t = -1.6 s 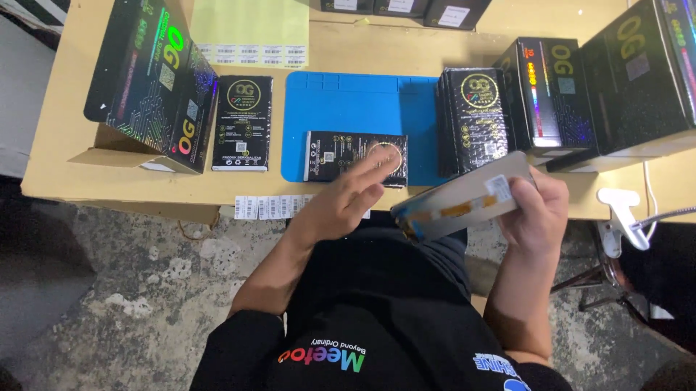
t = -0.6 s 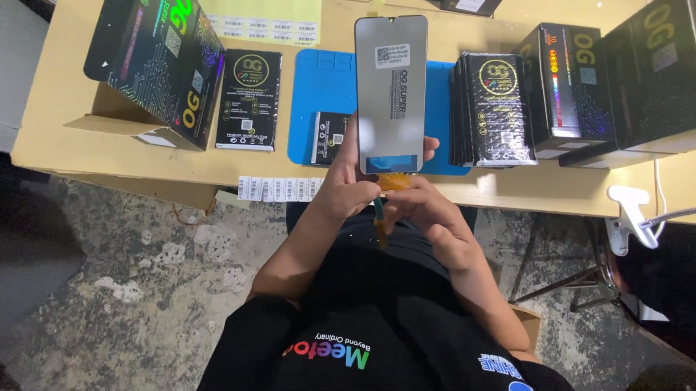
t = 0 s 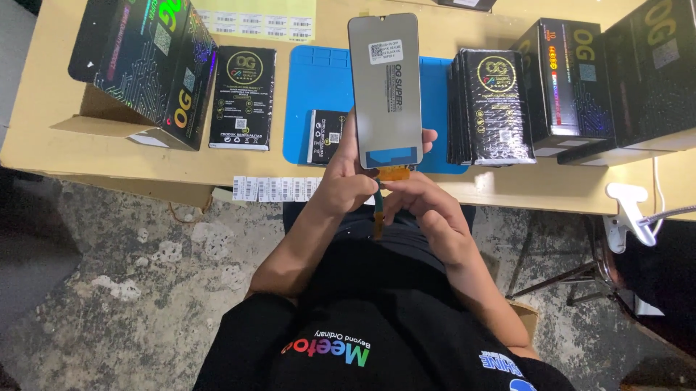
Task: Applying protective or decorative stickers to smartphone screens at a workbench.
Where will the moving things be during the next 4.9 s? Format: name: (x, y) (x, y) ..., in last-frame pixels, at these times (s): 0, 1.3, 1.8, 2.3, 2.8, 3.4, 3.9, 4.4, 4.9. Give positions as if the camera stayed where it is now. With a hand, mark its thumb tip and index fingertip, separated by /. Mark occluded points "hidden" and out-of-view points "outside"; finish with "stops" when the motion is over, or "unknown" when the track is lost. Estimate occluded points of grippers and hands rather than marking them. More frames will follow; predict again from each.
smartphone LCD screen with orange flex cable: (386, 91) (370, 82) (403, 104) (405, 102) (387, 94) (394, 97) (392, 101) stops
left hand: (380, 192)/(380, 93) (365, 175)/(362, 90) (399, 187)/(397, 112) (399, 181)/(400, 112) (380, 154)/(366, 96) (388, 161)/(376, 101) (381, 166)/(370, 104) (382, 168)/(371, 104) (387, 172)/(381, 101)
right hand: (430, 217)/(388, 183) (389, 246)/(386, 219) (392, 218)/(392, 204) (399, 207)/(399, 196) (373, 177)/(435, 114) (382, 173)/(448, 110) (395, 176)/(446, 114) (404, 182)/(442, 119) (411, 176)/(442, 122)

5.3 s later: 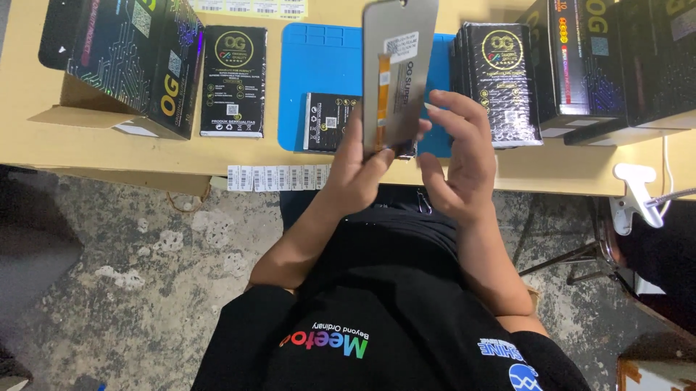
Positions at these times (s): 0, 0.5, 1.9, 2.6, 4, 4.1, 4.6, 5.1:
smartphone LCD screen with orange flex cable: (395, 74) (430, 84) (422, 86) (442, 79) (463, 94) (456, 94) (440, 74) (409, 53)
clear protective film with gold OG logo: hidden hidden hidden (442, 79) (463, 94) (461, 94) (438, 81) (384, 155)
left hand: (393, 153)/(389, 87) (405, 147)/(418, 95) (406, 159)/(405, 94) (420, 143)/(424, 88) (429, 163)/(439, 131) (431, 165)/(439, 132) (419, 150)/(425, 119) (402, 144)/(395, 106)
right hand: (424, 151)/(431, 108) (436, 138)/(447, 88) (403, 151)/(404, 135) (443, 114)/(485, 53) (543, 31)/(534, 37) (532, 33)/(528, 35) (437, 91)/(435, 96) (374, 217)/(371, 214)

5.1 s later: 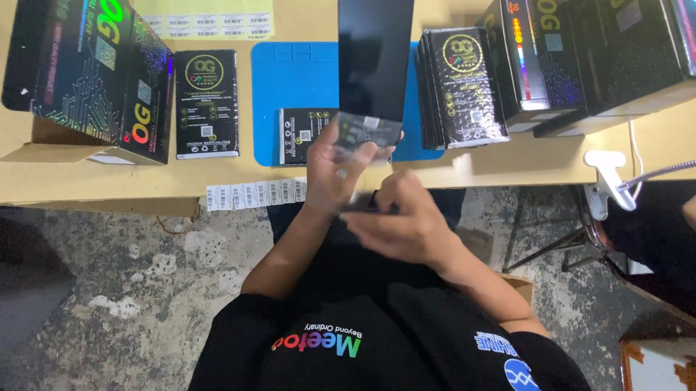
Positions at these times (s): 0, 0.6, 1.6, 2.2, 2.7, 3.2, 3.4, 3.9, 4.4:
smartphone LCD screen with orange flex cable: (373, 63) (421, 106) (418, 117) (409, 114) (399, 110) (402, 111) (403, 114) (401, 114) (396, 114)
clear protective film with gold OG logo: (359, 163) (453, 204) (427, 168) (415, 175) (403, 166) (398, 171) (399, 175) (398, 173) (394, 170)
left hand: (376, 150)/(365, 115) (383, 178)/(389, 138) (366, 164)/(357, 94) (344, 150)/(323, 100) (336, 140)/(314, 90) (333, 139)/(311, 88) (334, 140)/(314, 90) (332, 140)/(313, 89) (327, 144)/(309, 94)
right hand: (354, 225)/(351, 222) (538, 212)/(532, 212) (506, 160)/(502, 164) (484, 175)/(478, 175) (475, 171)/(467, 173) (474, 184)/(467, 181) (474, 188)/(469, 185) (473, 188)/(465, 183) (470, 184)/(462, 180)

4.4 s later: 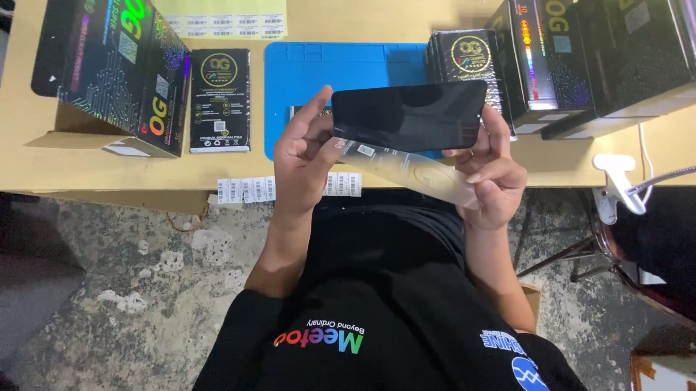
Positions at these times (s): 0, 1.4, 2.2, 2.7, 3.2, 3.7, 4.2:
smartphone LCD screen with orange flex cable: (408, 116) (399, 120) (397, 123) (395, 136) (395, 150) (395, 157) (406, 159)
clear protective film with gold OG logo: (405, 171) (389, 178) (395, 170) (397, 137) (395, 150) (395, 157) (406, 159)
left hand: (340, 144)/(323, 96) (332, 141)/(318, 95) (330, 140)/(320, 96) (339, 160)/(347, 115) (335, 165)/(351, 128) (335, 165)/(350, 141) (342, 155)/(358, 147)
right hand: (480, 187)/(471, 182) (462, 195)/(456, 191) (464, 185)/(457, 182) (487, 152)/(476, 151) (467, 158)/(464, 158) (467, 174)/(466, 173) (481, 166)/(474, 168)

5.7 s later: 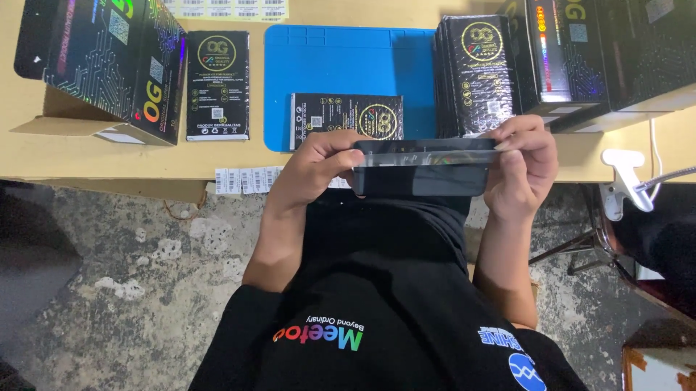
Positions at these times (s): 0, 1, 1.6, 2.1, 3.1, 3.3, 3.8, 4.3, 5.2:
smartphone LCD screen with orange flex cable: (422, 168) (434, 178) (408, 115) (428, 98) (426, 97) (431, 99) (423, 108) (415, 111) (413, 112)
clear protective film with gold OG logo: (424, 160) (434, 179) (408, 115) (428, 98) (426, 97) (431, 99) (423, 108) (415, 111) (413, 112)
left hand: (360, 155)/(378, 155) (372, 165)/(368, 182) (355, 139)/(369, 118) (375, 150)/(381, 125) (392, 161)/(384, 137) (400, 164)/(390, 141) (407, 162)/(405, 132) (391, 147)/(400, 139) (371, 146)/(382, 127)
right hand: (509, 147)/(505, 151) (526, 195)/(516, 197) (551, 148)/(548, 158) (399, 226)/(385, 157) (462, 166)/(459, 138) (410, 178)/(416, 140) (407, 176)/(411, 150) stops

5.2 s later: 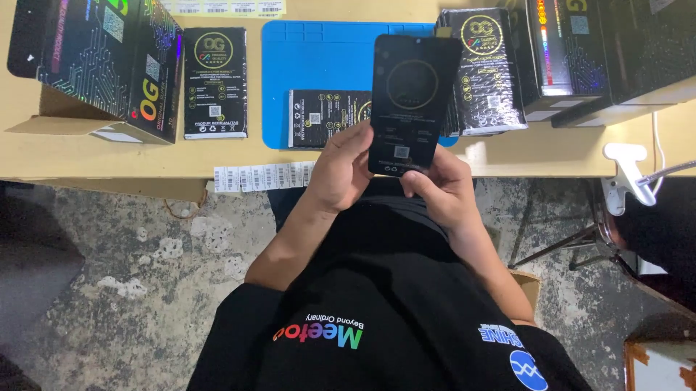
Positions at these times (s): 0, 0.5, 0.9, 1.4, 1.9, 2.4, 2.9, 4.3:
smartphone LCD screen with orange flex cable: (412, 105) (403, 97) (412, 102) (448, 132) (444, 133) (421, 148) (424, 145) (419, 149)
clear protective film with gold OG logo: (412, 105) (403, 97) (412, 102) (448, 132) (444, 133) (421, 148) (424, 145) (419, 149)
left hand: (369, 140)/(381, 120) (397, 148)/(393, 108) (404, 147)/(402, 108) (424, 168)/(430, 135) (421, 170)/(430, 140) (408, 124)/(424, 120) (385, 111)/(417, 110) (398, 109)/(411, 84)
right hand: (409, 174)/(406, 146) (429, 156)/(415, 147) (466, 131)/(418, 122) (459, 139)/(452, 127) (461, 153)/(449, 130) (433, 163)/(428, 134) (437, 162)/(434, 132) (432, 156)/(423, 127)

